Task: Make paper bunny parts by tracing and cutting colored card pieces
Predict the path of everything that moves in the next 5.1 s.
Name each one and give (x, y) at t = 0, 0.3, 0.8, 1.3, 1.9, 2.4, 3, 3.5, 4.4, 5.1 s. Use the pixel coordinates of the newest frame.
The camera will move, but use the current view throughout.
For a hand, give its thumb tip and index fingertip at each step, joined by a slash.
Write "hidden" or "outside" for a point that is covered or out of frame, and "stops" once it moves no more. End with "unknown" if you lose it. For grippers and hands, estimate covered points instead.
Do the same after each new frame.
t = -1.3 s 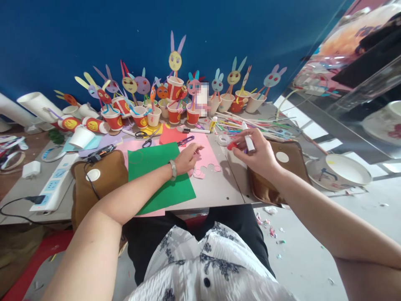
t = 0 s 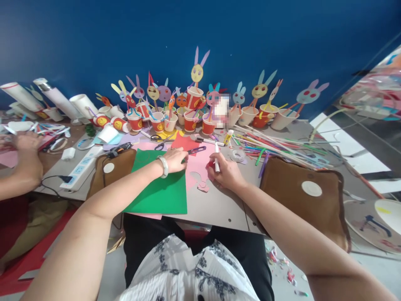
green card sheet: (159, 182) (159, 182) (154, 178) (151, 181) (135, 201) (141, 200) (147, 194) (151, 181) (160, 176) (160, 176)
left hand: (186, 164)/(186, 161) (189, 177)/(186, 165) (190, 174)/(186, 164) (191, 170)/(186, 164) (158, 208)/(169, 177) (154, 221)/(171, 177) (145, 225)/(160, 186) (148, 215)/(162, 181) unknown
right hand: (210, 167)/(209, 158) (210, 166)/(209, 158) (210, 166)/(209, 160) (209, 165)/(209, 159) (210, 166)/(208, 159) (209, 166)/(207, 160) (209, 165)/(208, 160) (213, 161)/(215, 152) (204, 171)/(203, 163) (204, 171)/(202, 164)

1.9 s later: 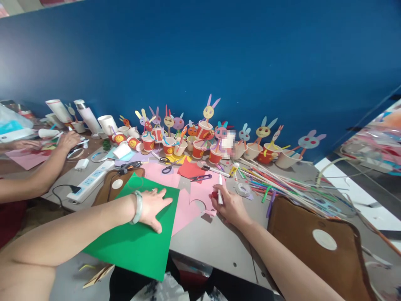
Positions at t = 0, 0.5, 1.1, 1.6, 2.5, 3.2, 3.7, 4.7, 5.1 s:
white pen: (221, 191) (220, 191) (220, 191) (228, 186) (216, 193) (217, 194) (217, 194) (220, 191) (225, 189)
green card sheet: (139, 224) (143, 223) (149, 217) (155, 203) (164, 199) stops
small yellow card piece: (178, 160) (178, 160) (178, 160) (178, 160) (178, 160) hidden hidden (201, 171) (205, 194)
left hand: (158, 235)/(172, 201) (151, 251)/(174, 202) (141, 254)/(162, 210) (146, 242)/(165, 205) unknown
right hand: (214, 197)/(213, 189) (213, 196)/(212, 190) (214, 196)/(213, 190) (218, 192)/(220, 183) (209, 201)/(208, 193) (209, 201)/(207, 193) (209, 201)/(208, 193) (212, 198)/(211, 188) (218, 194)/(217, 185)

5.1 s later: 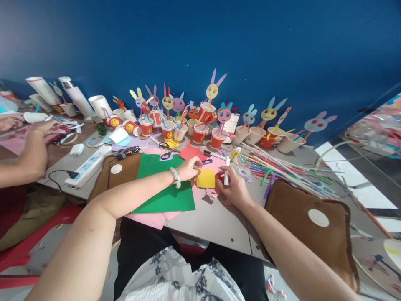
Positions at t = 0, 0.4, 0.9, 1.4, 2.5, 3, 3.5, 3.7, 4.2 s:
white pen: (227, 173) (230, 171) (223, 174) (225, 173) (226, 174) (221, 177) stops
small red round template: (220, 176) (221, 175) (215, 178) (217, 177) (215, 179) (211, 183) stops
left hand: (199, 172)/(203, 167) (201, 176)/(205, 172) (200, 177)/(205, 169) (202, 178)/(207, 172) (207, 196)/(210, 181) (207, 194)/(208, 184) (203, 185)/(206, 183) (201, 183)/(207, 182) (200, 185)/(207, 182)
right hand: (219, 178)/(218, 169) (219, 176)/(222, 168) (215, 180)/(214, 173) (216, 178)/(217, 171) (216, 180)/(218, 171) (212, 184)/(213, 175) stops

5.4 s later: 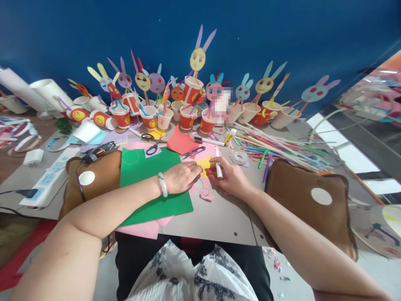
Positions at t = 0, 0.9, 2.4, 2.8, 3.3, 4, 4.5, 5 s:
white pen: (218, 164) (228, 157) (227, 158) (226, 158) (218, 166) stops
small red round template: (209, 171) (217, 165) (216, 165) (215, 165) (208, 172) stops
right hand: (213, 174)/(209, 164) (219, 167)/(219, 156) (218, 167)/(218, 157) (216, 168)/(217, 158) (209, 175)/(209, 163) (206, 177)/(207, 165) stops

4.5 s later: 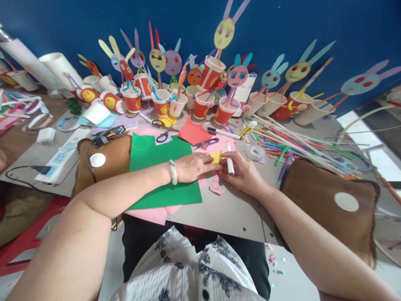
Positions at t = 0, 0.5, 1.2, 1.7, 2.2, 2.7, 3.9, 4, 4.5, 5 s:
white pen: (230, 160) (230, 160) (231, 161) (231, 160) (258, 162) (246, 182) (237, 183) (241, 181) (250, 148) (241, 141)
right hand: (219, 171)/(221, 158) (219, 171)/(220, 158) (221, 172)/(223, 158) (221, 171)/(222, 158) (243, 160)/(237, 152) (232, 178)/(231, 178) (227, 179)/(226, 181) (229, 177)/(229, 179) (238, 148)/(239, 153) (231, 140)/(234, 146)

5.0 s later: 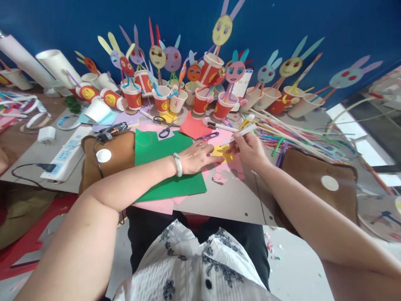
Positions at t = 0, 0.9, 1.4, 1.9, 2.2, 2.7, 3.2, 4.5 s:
white pen: (241, 133) (244, 138) (264, 157) (239, 174) (235, 172) (235, 173) (249, 149) (221, 138)
right hand: (232, 132)/(235, 139) (237, 137)/(235, 139) (239, 159)/(241, 157) (225, 171)/(227, 172) (222, 170)/(224, 172) (222, 172)/(225, 173) (235, 149)/(238, 151) (212, 141)/(219, 148)

